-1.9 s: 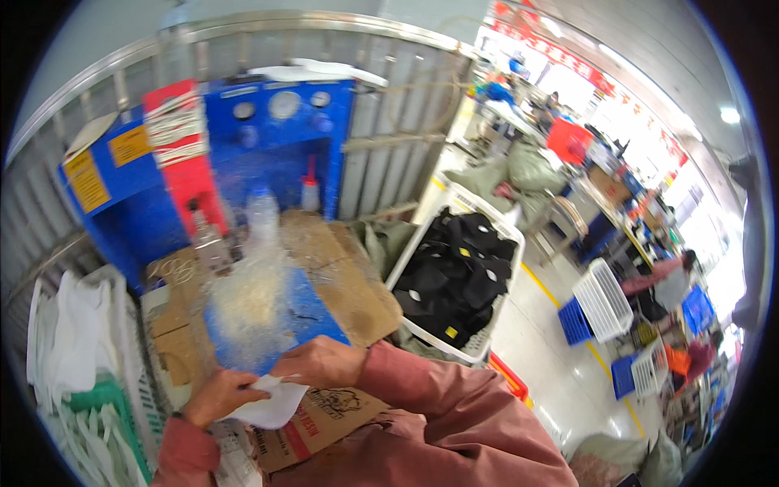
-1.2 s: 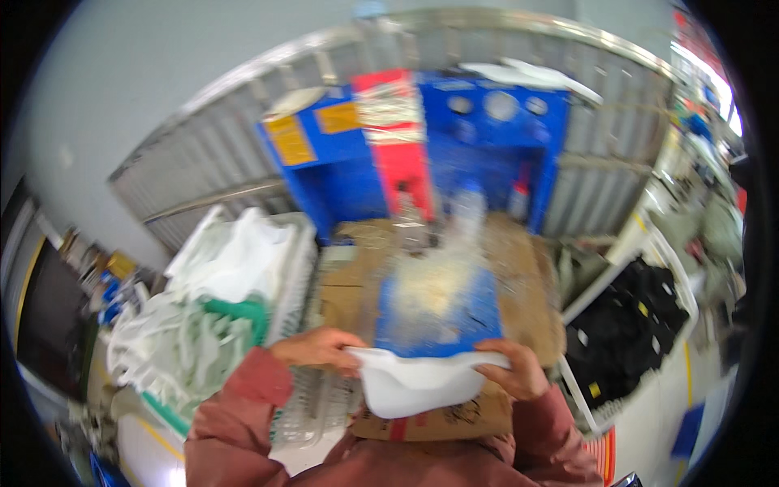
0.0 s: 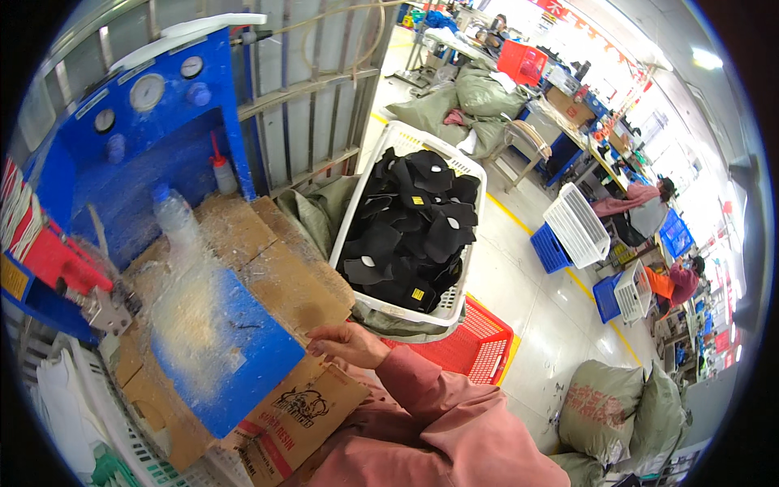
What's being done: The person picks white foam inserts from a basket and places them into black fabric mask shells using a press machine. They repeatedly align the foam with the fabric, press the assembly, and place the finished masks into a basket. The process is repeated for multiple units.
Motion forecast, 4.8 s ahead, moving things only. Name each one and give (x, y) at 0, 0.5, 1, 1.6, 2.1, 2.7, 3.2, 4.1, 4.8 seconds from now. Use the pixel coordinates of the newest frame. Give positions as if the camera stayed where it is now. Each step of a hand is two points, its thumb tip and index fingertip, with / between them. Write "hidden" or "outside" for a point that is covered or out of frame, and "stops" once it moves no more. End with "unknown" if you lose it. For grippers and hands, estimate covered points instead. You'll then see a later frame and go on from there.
black fabric shell with white tab: (448, 229) (454, 224) (406, 242) (317, 359) (222, 385) (228, 360) (179, 439) (182, 410) (164, 381)
left hand: (148, 428)/(134, 412) (205, 408)/(196, 393) (246, 414)/(241, 394) (318, 360)/(301, 335) (253, 367)/(245, 353) (267, 414)/(222, 377) (234, 425)/(200, 370) (226, 393)/(223, 378) (202, 382)/(201, 371)
right hand: (317, 345)/(307, 338) (443, 245)/(455, 247) (405, 269)/(407, 263) (363, 331)/(352, 311) (319, 367)/(292, 353) (295, 352)/(288, 324) (284, 402)/(267, 405) (256, 373)/(251, 358) (233, 303)/(231, 306)

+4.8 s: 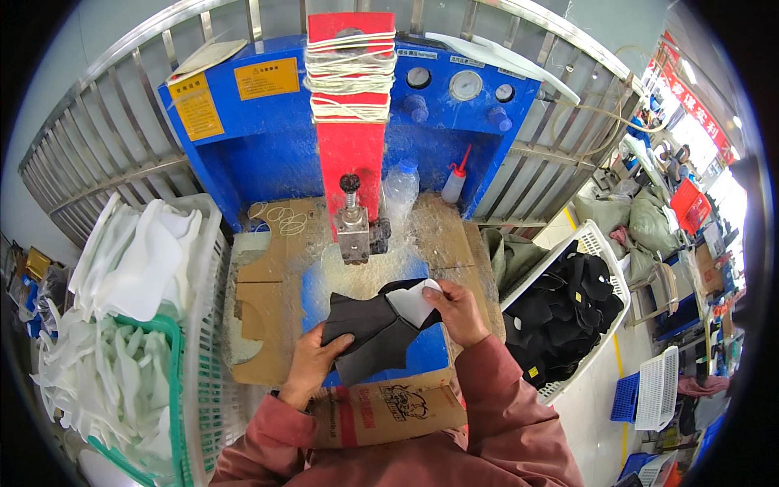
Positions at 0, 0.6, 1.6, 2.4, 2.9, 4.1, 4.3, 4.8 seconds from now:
black fabric shell with white tab: (380, 326) (363, 305) (373, 299) (387, 287) (394, 274) (397, 269) (393, 289) (392, 309)
left hand: (352, 336)/(354, 326) (319, 318)/(320, 305) (324, 325)/(326, 312) (339, 316)/(343, 307) (344, 298)/(349, 291) (340, 286)/(348, 284) (339, 301)/(345, 292) (333, 308)/(338, 304)
right hand: (425, 293)/(419, 294) (398, 250)/(394, 253) (409, 242)/(405, 245) (427, 237)/(423, 239) (438, 228)/(432, 227) (443, 234)/(438, 232) (437, 249)/(432, 249) (427, 260)/(423, 261)

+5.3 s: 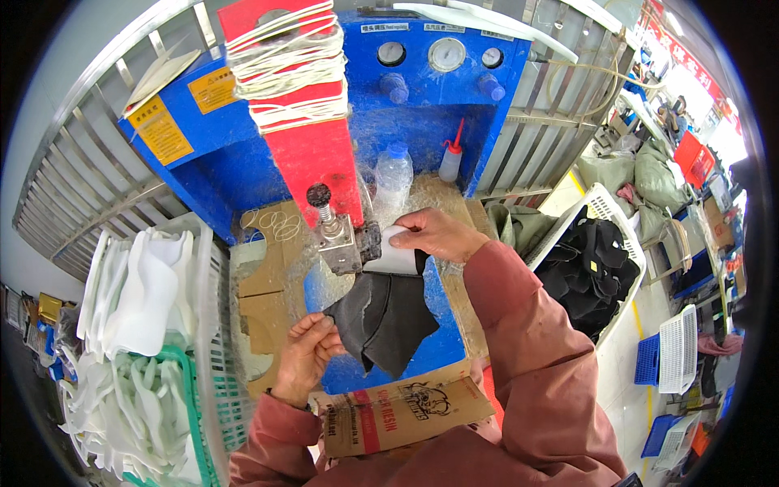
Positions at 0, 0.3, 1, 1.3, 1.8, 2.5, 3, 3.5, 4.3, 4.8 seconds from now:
black fabric shell with white tab: (385, 304) (386, 303) (391, 293) (392, 291) (401, 277) (383, 290) (364, 297) (360, 315) (343, 290) (341, 275)
left hand: (322, 322)/(324, 317) (325, 328)/(326, 323) (332, 324)/(333, 320) (331, 324)/(333, 320) (341, 307)/(344, 304) (316, 306)/(320, 298) (340, 350)/(339, 335) (307, 336)/(310, 326) (285, 301)/(292, 305) (286, 277)/(292, 283)
right hand: (393, 244)/(392, 244) (383, 236)/(379, 231) (384, 223)/(381, 222) (380, 221)/(378, 221) (398, 211)/(401, 210) (394, 225)/(396, 223) (423, 265)/(415, 267) (417, 304)/(411, 295) (407, 274)/(398, 271) (407, 256)/(397, 248)

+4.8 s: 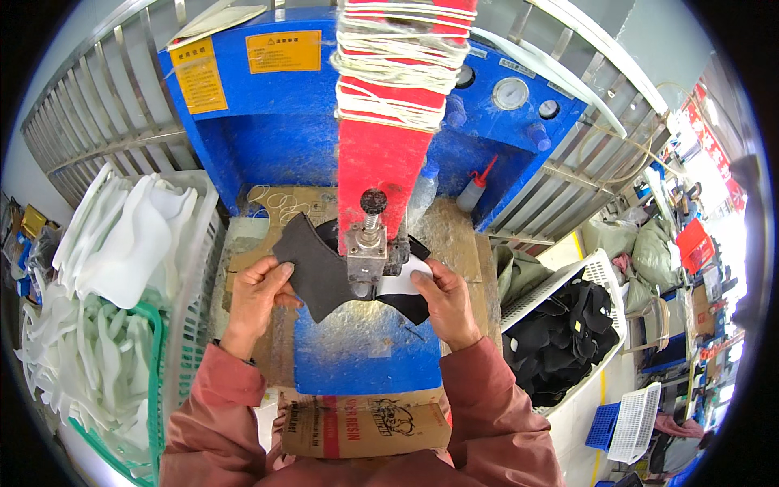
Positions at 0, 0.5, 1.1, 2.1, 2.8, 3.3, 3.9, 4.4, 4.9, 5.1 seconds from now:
black fabric shell with white tab: (344, 278) (375, 268) (398, 263) (416, 297) (418, 313) (388, 331) (536, 446) (512, 443) hidden hidden
left hand: (288, 266)/(292, 273) (313, 251)/(316, 258) (333, 241)/(341, 246) (354, 287)/(365, 284) (359, 314)/(368, 292) (330, 337)/(337, 319) (415, 403)/(416, 385) (423, 402)/(420, 390) (426, 410)/(425, 399) (421, 408)/(422, 398)
right hand: (415, 276)/(406, 265) (438, 277)/(431, 266) (455, 276)/(447, 263) (464, 313)/(456, 303) (468, 328)/(459, 321) (452, 341)/(447, 333) (532, 467)/(534, 462) (546, 450)/(545, 446) (522, 338)/(534, 329) (516, 348)/(527, 343)

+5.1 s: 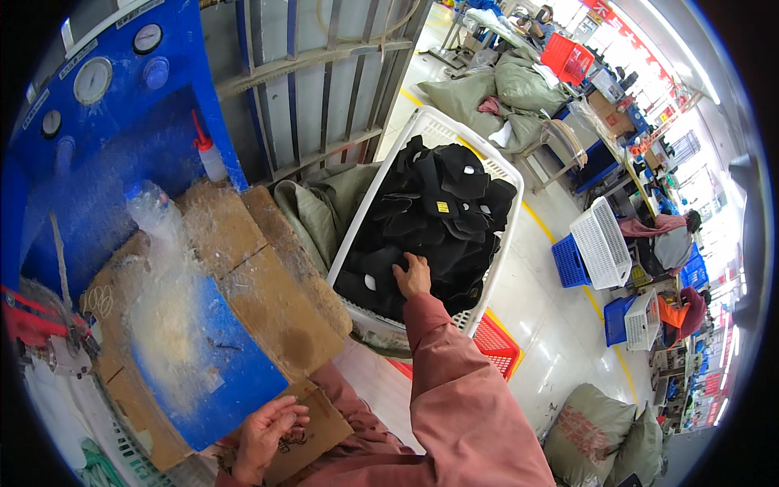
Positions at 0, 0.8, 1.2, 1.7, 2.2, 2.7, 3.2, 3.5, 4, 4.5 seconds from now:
black fabric shell with white tab: (376, 279) (281, 384) (196, 410) (189, 424) (167, 417) (164, 429) (165, 403) (169, 392) (147, 385) (147, 376)
left hand: (289, 415)/(293, 399) (247, 401)/(258, 370) (206, 421)/(175, 371) (183, 422)/(194, 406) (201, 425)/(201, 409) (167, 439)/(169, 406) (199, 422)/(198, 412) (191, 417)/(193, 413) (175, 415)/(179, 412) (176, 409)/(176, 399)
right hand: (394, 267)/(405, 253) (386, 363)/(379, 371) (290, 370)/(273, 366) (256, 383)/(258, 382) (209, 403)/(204, 361) (207, 355)/(207, 341) (168, 328)/(172, 326) (168, 318)/(172, 317) (133, 305)/(138, 295) (125, 300)/(132, 290)

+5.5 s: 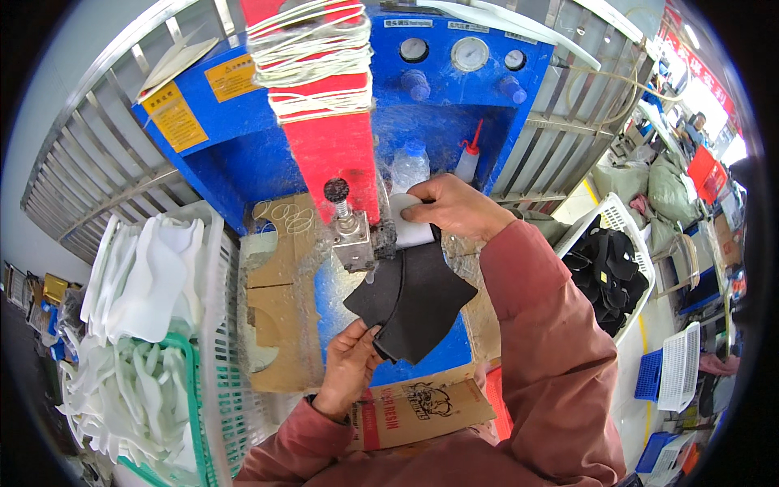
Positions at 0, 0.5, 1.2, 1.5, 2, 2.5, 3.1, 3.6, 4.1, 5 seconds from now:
black fabric shell with white tab: (409, 287) (408, 281) (407, 279) (404, 268) (406, 258) (412, 242) (418, 227) (399, 273) (367, 306) (352, 273)
left hand: (375, 328)/(385, 316) (372, 322)/(379, 310) (369, 314)/(376, 302) (358, 302)/(370, 292) (352, 279)/(360, 281) (354, 259)/(367, 256) (347, 238)/(359, 238) (307, 277)/(309, 261) (301, 318)/(299, 305) (284, 264)/(286, 255)
right hand: (405, 215)/(407, 215) (407, 212)/(408, 211) (428, 213)/(424, 212) (437, 214)/(432, 212) (449, 211)/(445, 208) (455, 205)/(450, 201) (451, 197)/(446, 192) (444, 251)/(440, 249) (421, 293)/(416, 287) (412, 264)/(403, 256)

